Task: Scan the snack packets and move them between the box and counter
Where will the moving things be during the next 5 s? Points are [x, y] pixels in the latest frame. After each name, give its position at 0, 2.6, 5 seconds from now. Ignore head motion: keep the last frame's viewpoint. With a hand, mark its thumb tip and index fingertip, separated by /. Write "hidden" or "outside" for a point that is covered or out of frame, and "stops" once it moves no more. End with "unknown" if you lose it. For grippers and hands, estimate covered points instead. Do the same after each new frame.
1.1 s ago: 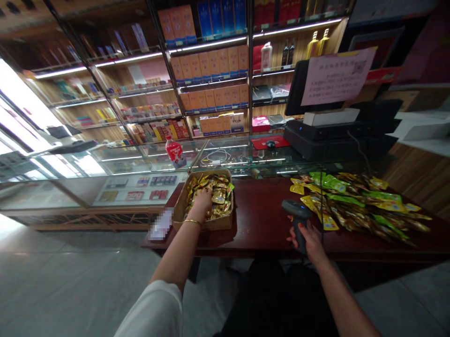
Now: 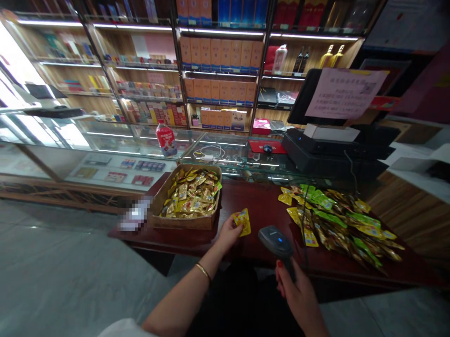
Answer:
dark gray barcode scanner: [278, 245] [276, 267] hidden
left hand: [247, 223]/[242, 217] [229, 218]/[232, 207] [213, 191]/[219, 186]
right hand: [277, 262]/[275, 264] [275, 287]/[273, 300] unknown

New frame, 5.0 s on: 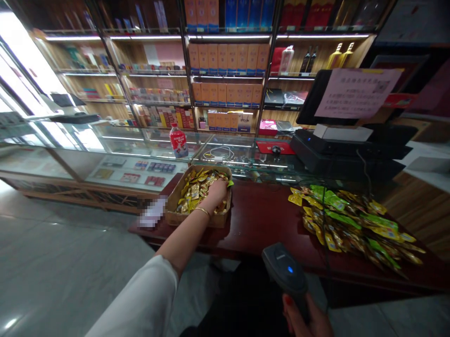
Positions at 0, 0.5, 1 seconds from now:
dark gray barcode scanner: hidden [295, 271] [279, 270]
green snack packet: [230, 183] [254, 220] [249, 226]
left hand: [225, 190]/[230, 186] [247, 219]/[247, 218] [245, 221]/[240, 215]

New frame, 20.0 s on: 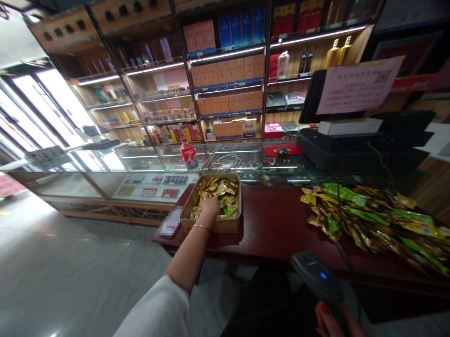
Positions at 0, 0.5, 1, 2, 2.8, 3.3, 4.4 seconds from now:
dark gray barcode scanner: hidden hidden [306, 272] [300, 269] [293, 222] [298, 222] [291, 224]
gold and red snack packet: hidden [250, 206] [265, 225] [267, 231] [266, 224] [300, 198] hidden
left hand: [217, 209]/[218, 207] [246, 208]/[251, 202] [263, 229]/[267, 227] [261, 236]/[267, 232] [263, 226]/[259, 220] [304, 196]/[301, 187] [237, 204]/[236, 204]

